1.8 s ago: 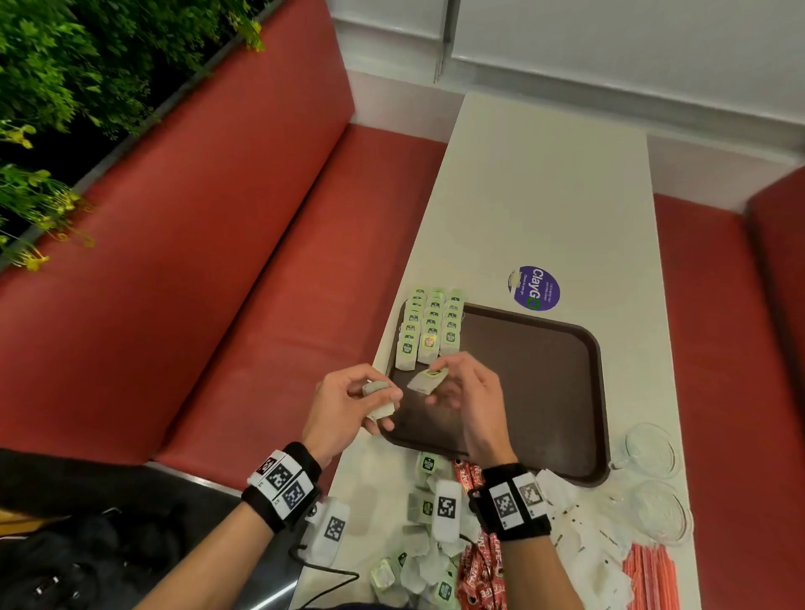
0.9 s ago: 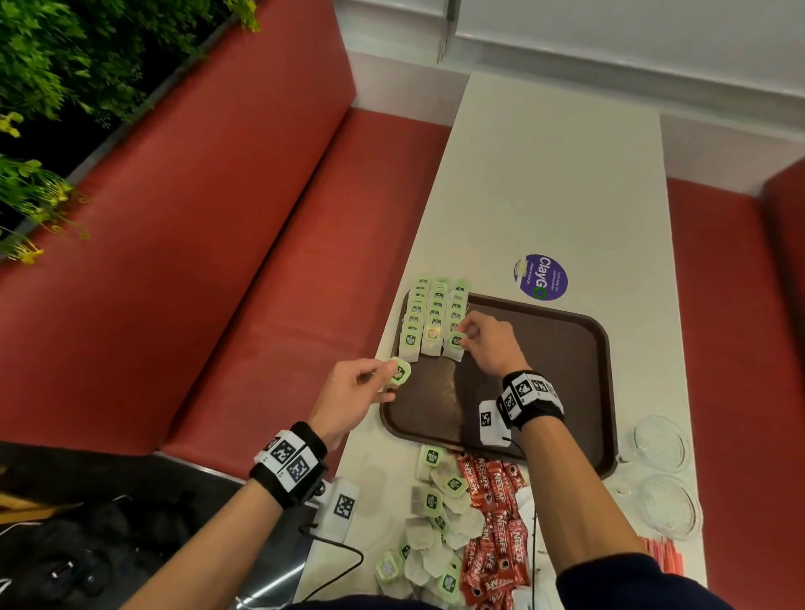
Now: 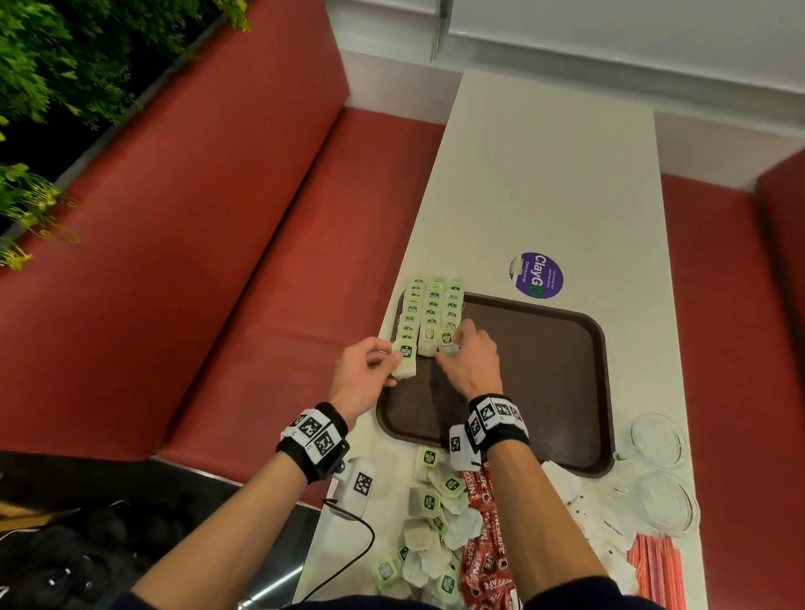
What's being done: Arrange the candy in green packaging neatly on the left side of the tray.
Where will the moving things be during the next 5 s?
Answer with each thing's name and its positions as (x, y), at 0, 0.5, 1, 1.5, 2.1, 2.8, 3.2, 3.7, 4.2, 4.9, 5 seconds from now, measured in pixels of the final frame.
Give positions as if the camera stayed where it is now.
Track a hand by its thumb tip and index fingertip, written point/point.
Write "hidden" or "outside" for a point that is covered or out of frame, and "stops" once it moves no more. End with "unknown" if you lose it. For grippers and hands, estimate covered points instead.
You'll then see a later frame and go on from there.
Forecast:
green-wrapped candy: (405, 360) (402, 364) (400, 363) (424, 352) stops
left hand: (398, 353)/(396, 354) (394, 360)/(391, 361) (392, 360)/(392, 359) (401, 351)/(399, 348) (381, 379)/(386, 365) (382, 388)/(389, 366) (393, 491)/(393, 488) (400, 579)/(393, 542) (401, 516)/(397, 505) (430, 433)/(431, 445) (423, 435)/(422, 445)
right hand: (440, 351)/(457, 342) (454, 349)/(459, 348) (451, 337)/(460, 332) (430, 354)/(435, 351) (425, 345)/(423, 332) (443, 344)/(455, 331) (429, 478)/(438, 462) (422, 550)/(409, 522) (422, 520)/(423, 511) (409, 486)/(438, 439) (426, 471)/(447, 443)

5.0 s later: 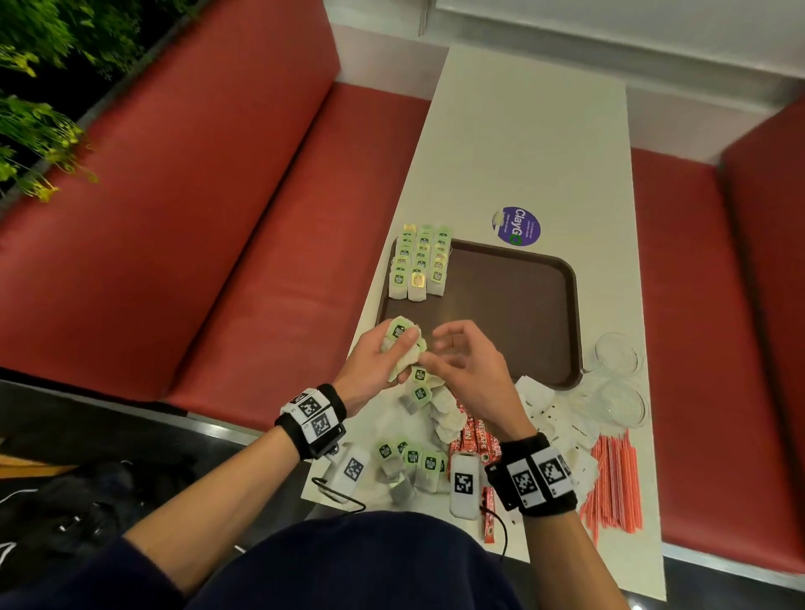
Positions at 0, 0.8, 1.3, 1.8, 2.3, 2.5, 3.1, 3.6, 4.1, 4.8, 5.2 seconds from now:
handful of green-wrapped candies: (404, 343) (408, 341) (421, 325) (414, 320) (388, 314) (380, 317) (377, 314) stops
green-wrapped candy: hidden hidden hidden hidden hidden hidden hidden hidden hidden (397, 288) (413, 271)
left hand: (416, 329)/(415, 343) (428, 342)/(425, 344) (429, 317)/(434, 318) (422, 314)/(427, 310) (394, 308)/(397, 310) (386, 310)/(387, 314) (383, 306)/(384, 311) (380, 304)/(384, 307) (380, 298)/(384, 304) (382, 300)/(387, 303) (381, 299)/(381, 308)
right hand: (419, 357)/(436, 336) (417, 334)/(428, 331) (440, 308)/(452, 309) (465, 283)/(475, 285) (445, 285)/(449, 283) (441, 281)/(444, 280) (441, 294)/(449, 285) (442, 287)/(447, 284) (425, 266)/(432, 270) (408, 280)/(415, 282) (428, 264)/(437, 260)

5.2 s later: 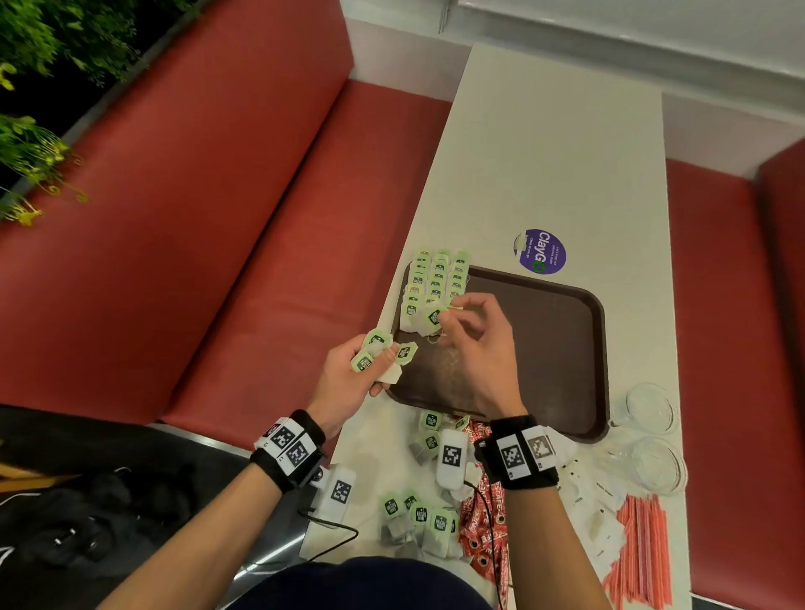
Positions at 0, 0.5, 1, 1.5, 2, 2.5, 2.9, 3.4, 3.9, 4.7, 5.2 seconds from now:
handful of green-wrapped candies: (384, 357) (362, 353) (361, 352) (364, 353) (379, 358) (385, 357) (387, 357) (373, 355) (372, 353) (394, 366) (381, 365)
green-wrapped candy: (430, 319) (408, 337) (409, 325) stops
green-wrapped candy: hidden hidden hidden hidden (413, 351) (419, 347) (434, 331) (428, 328) stops
green-wrapped candy: hidden hidden hidden hidden hidden hidden hidden hidden hidden (407, 337) (460, 331)
left hand: (392, 348)/(392, 355) (371, 347)/(372, 349) (370, 347)/(371, 347) (373, 347)/(376, 344) (395, 352)/(394, 350) (399, 353)/(401, 345) (399, 352)/(405, 350) (385, 351)/(391, 349) (387, 344)/(391, 347) (405, 345)/(416, 352) (395, 355)/(399, 350)
right hand: (447, 313)/(457, 308) (416, 328)/(412, 320) (420, 315)/(419, 307) (422, 311)/(421, 310) (405, 348)/(410, 348) (415, 348)/(420, 339) (438, 333)/(449, 325) (438, 326)/(443, 319) (440, 325)/(444, 313) (417, 333)/(422, 332) (464, 334)/(468, 324)

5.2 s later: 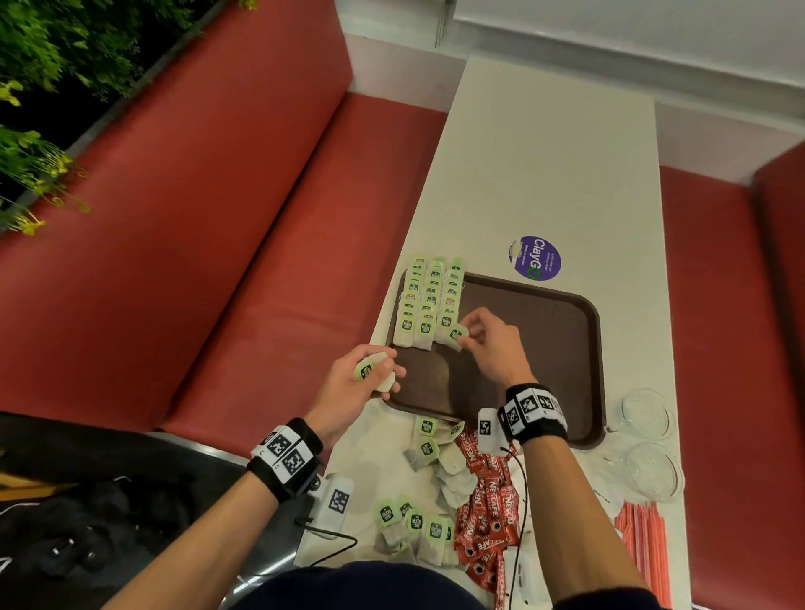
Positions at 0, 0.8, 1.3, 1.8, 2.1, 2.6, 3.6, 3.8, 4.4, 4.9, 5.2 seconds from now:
green-wrapped candy: hidden hidden (385, 368) (404, 341) stops
green-wrapped candy: hidden hidden (394, 400) (369, 379) (361, 367) (356, 363) (401, 361) (422, 353) (422, 345) stops
left hand: (388, 361)/(393, 356) (387, 372)/(386, 350) (407, 390)/(395, 361) (377, 370)/(382, 367) (372, 373)/(375, 350) (372, 363)/(368, 362) (393, 370)/(391, 357) (383, 365)/(384, 359) (378, 381)/(382, 356) (398, 361)/(399, 337) (398, 356)/(402, 335)
right hand: (459, 340)/(463, 330) (427, 322)/(436, 319) (395, 369)/(404, 366) (417, 346)/(416, 344) (403, 345)/(406, 342) (402, 339)/(400, 341) (401, 357)/(406, 350) (423, 350)/(425, 347) (425, 340)/(425, 332) (433, 342)/(445, 331) (427, 347)/(440, 339)

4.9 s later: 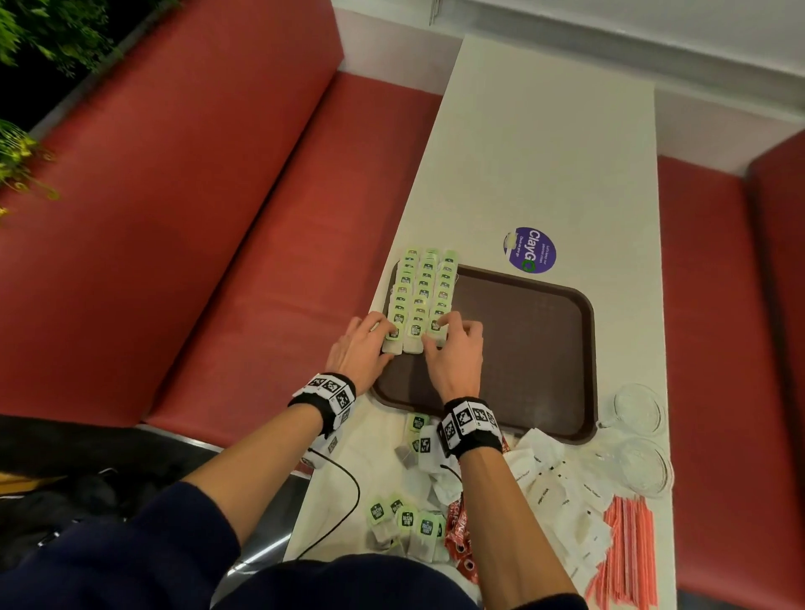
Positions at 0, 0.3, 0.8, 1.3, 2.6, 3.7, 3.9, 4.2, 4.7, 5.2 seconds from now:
handful of green-wrapped candies: hidden hidden hidden hidden (412, 460) (385, 420) (374, 412) (361, 401) (361, 389) (351, 381)
green-wrapped candy: hidden hidden hidden hidden hidden (464, 377) (447, 356) (437, 346) stops
green-wrapped candy: hidden hidden hidden hidden hidden (403, 480) (403, 480) (403, 480) (403, 480) (399, 418)
left hand: (390, 356)/(390, 332) (390, 351)/(393, 330) (390, 355)/(397, 334) (385, 485)/(380, 464) (407, 441)/(420, 449) (415, 429)/(407, 421) (407, 418)/(400, 410) (392, 406)/(386, 397) (392, 397)/(388, 381) (384, 386)/(375, 372)
right hand: (425, 337)/(438, 326) (420, 342)/(433, 334) (415, 344)/(424, 346) (402, 457)/(427, 436) (423, 461)/(422, 448) (471, 367)/(475, 363) (447, 345)/(448, 343) (440, 340)/(441, 331) (438, 328)/(445, 315) (399, 393)/(404, 394)

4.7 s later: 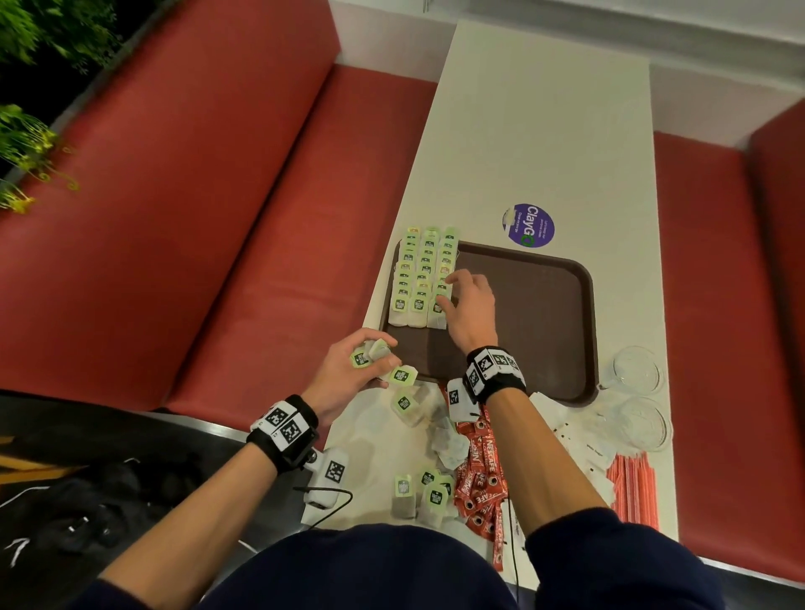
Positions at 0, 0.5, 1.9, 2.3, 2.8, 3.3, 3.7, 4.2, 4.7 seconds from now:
handful of green-wrapped candies: (369, 353) (359, 345) (341, 345) (351, 339) (347, 332) (368, 314) (369, 319) (349, 337) (362, 341)
green-wrapped candy: (402, 376) (403, 359) (397, 320) stops
green-wrapped candy: hidden hidden hidden hidden (395, 328) (400, 319) (414, 327) (420, 322) (417, 320)
left hand: (398, 360)/(394, 346) (390, 348)/(381, 336) (370, 344)/(361, 337) (382, 348)/(369, 338) (376, 327)/(375, 332) (396, 310)/(390, 321) (396, 318)/(392, 323) (380, 336)/(370, 334) (363, 334)/(377, 333)
right hand: (441, 300)/(447, 287) (404, 356)/(409, 357) (403, 310)/(415, 297) (362, 342)/(378, 338) (405, 328)/(417, 319) (403, 332)/(417, 329) (423, 332)/(433, 330) (429, 325)/(429, 322) (423, 315)/(424, 315)

